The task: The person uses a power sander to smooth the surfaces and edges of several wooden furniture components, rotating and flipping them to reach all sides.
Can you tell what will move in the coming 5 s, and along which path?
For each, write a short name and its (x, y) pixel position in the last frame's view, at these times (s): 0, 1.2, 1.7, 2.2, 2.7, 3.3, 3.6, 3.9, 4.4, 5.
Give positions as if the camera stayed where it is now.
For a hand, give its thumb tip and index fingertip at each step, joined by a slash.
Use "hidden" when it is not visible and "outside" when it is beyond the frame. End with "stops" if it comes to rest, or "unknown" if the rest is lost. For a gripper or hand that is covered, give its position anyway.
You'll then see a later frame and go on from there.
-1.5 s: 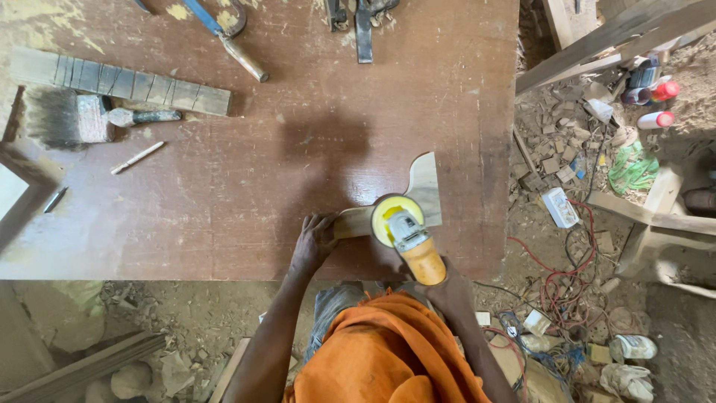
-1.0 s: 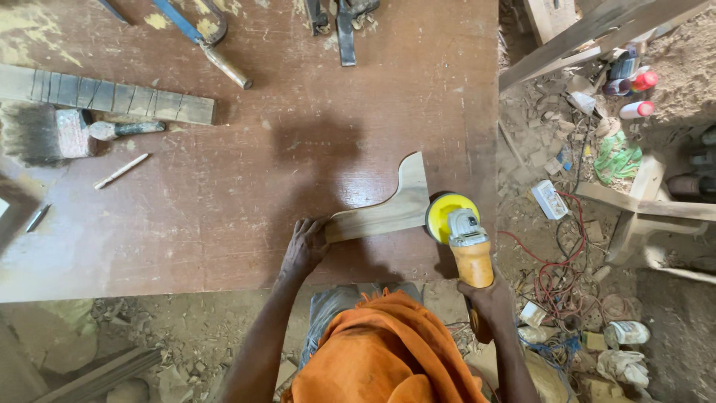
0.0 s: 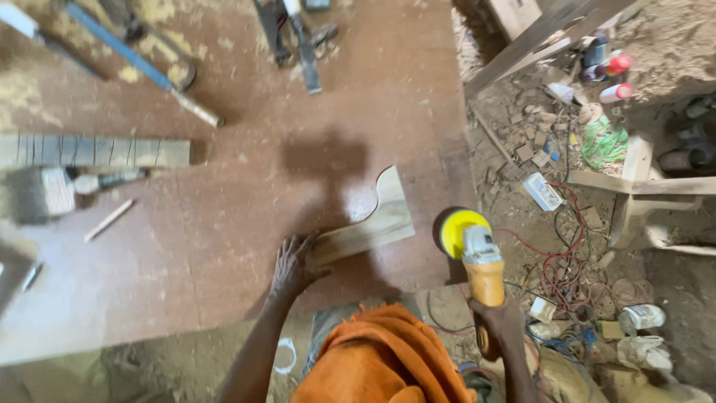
orange power sander with yellow disc: (481, 260) (489, 283) (451, 284) (407, 253) (427, 280) (467, 300) (430, 276) (429, 280) (453, 292) (429, 277)
curved L-shaped wooden piece: (380, 224) (366, 198) (367, 206) (364, 203) (367, 204) (368, 207) (365, 204) stops
left hand: (323, 258)/(319, 225) (332, 224)/(318, 193) (329, 230)/(317, 205) stops
right hand: (470, 299)/(483, 290) (471, 324)/(485, 315) (446, 332)/(459, 313) (413, 300)/(426, 277) (431, 326)/(445, 305) (458, 342)/(476, 322) (434, 324)/(450, 301) (433, 327)/(448, 305) (455, 339)/(470, 318) (434, 322)/(450, 302)

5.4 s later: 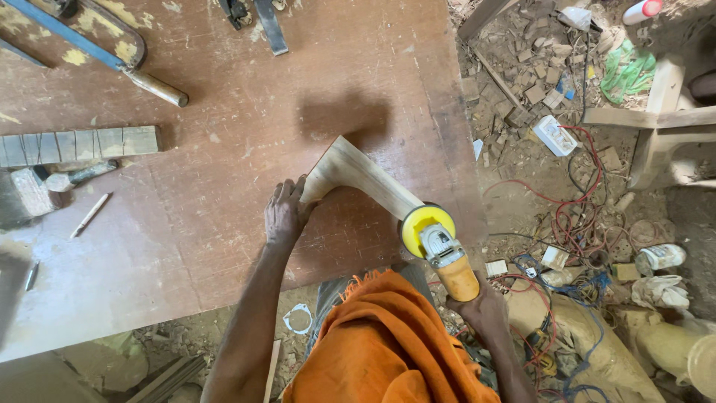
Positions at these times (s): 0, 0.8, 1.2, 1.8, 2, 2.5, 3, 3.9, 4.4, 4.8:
orange power sander with yellow disc: (445, 253) (413, 219) (384, 188) (470, 249) (500, 273) (533, 288) (562, 284) (520, 246) (538, 260) (538, 267)
curved L-shaped wooden piece: (356, 170) (353, 168) (338, 162) (357, 171) (362, 171) (378, 174) (374, 186) (381, 191) (363, 191) (358, 190)
left hand: (321, 202)/(303, 175) (320, 202)/(302, 175) (319, 203)/(304, 175) (322, 204)/(304, 173) (346, 201)/(332, 159) (371, 194)/(375, 156) (330, 154)/(351, 153) (350, 236)/(332, 217) (338, 199)/(310, 204) (312, 179)/(295, 182)
right hand: (447, 300)/(465, 277) (418, 266)/(431, 238) (391, 237)/(408, 210) (464, 297)/(481, 275) (487, 317)/(503, 302) (515, 331)/(526, 319) (539, 323)/(548, 312) (514, 296)/(521, 283) (528, 307)/(533, 294) (526, 315)/(534, 301)

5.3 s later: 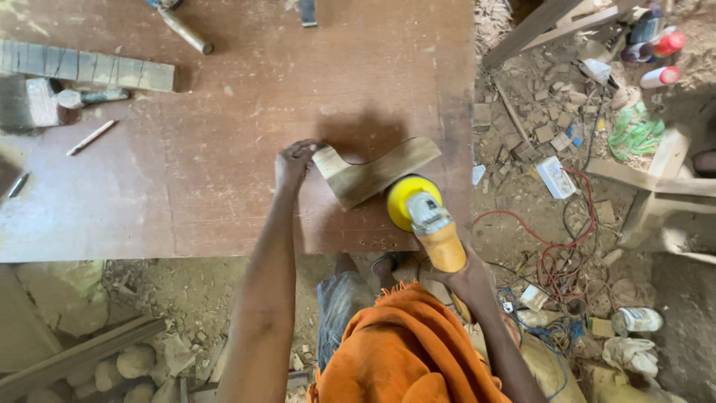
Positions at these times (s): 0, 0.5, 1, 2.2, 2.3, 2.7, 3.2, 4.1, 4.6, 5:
orange power sander with yellow disc: (432, 223) (403, 192) (467, 182) (458, 175) (464, 175) (440, 187) (387, 212) (473, 172) (412, 203) (387, 214)
curved L-shaped wooden piece: (366, 179) (359, 179) (371, 175) (370, 176) (371, 177) (374, 172) (381, 165) (375, 174) (369, 172) (380, 165)
left hand: (315, 149)/(313, 144) (319, 155)/(314, 145) (322, 155)/(316, 142) (323, 153)/(320, 141) (324, 153)/(320, 141) (335, 149)/(323, 139) stops
right hand: (434, 274)/(449, 246) (408, 242)/(426, 219) (454, 232)/(471, 218) (450, 225)/(468, 207) (456, 223)/(471, 209) (437, 236)/(450, 211) (399, 256)/(413, 209) (464, 222)/(481, 207) (413, 248)/(429, 215) (399, 261)/(415, 209)

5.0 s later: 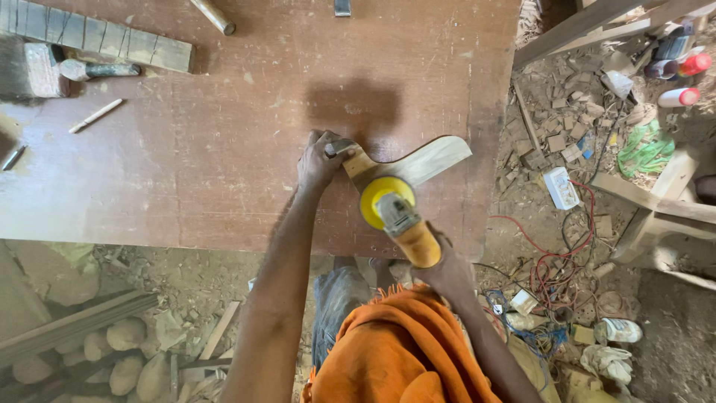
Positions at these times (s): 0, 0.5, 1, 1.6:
orange power sander with yellow disc: (403, 223) (428, 211) (392, 198) (474, 191)
curved L-shaped wooden piece: (399, 170) (383, 172) (407, 164) (396, 174)
right hand: (411, 273)/(432, 220) (432, 262)/(452, 226) (400, 249)/(417, 207) (463, 241)/(478, 221)

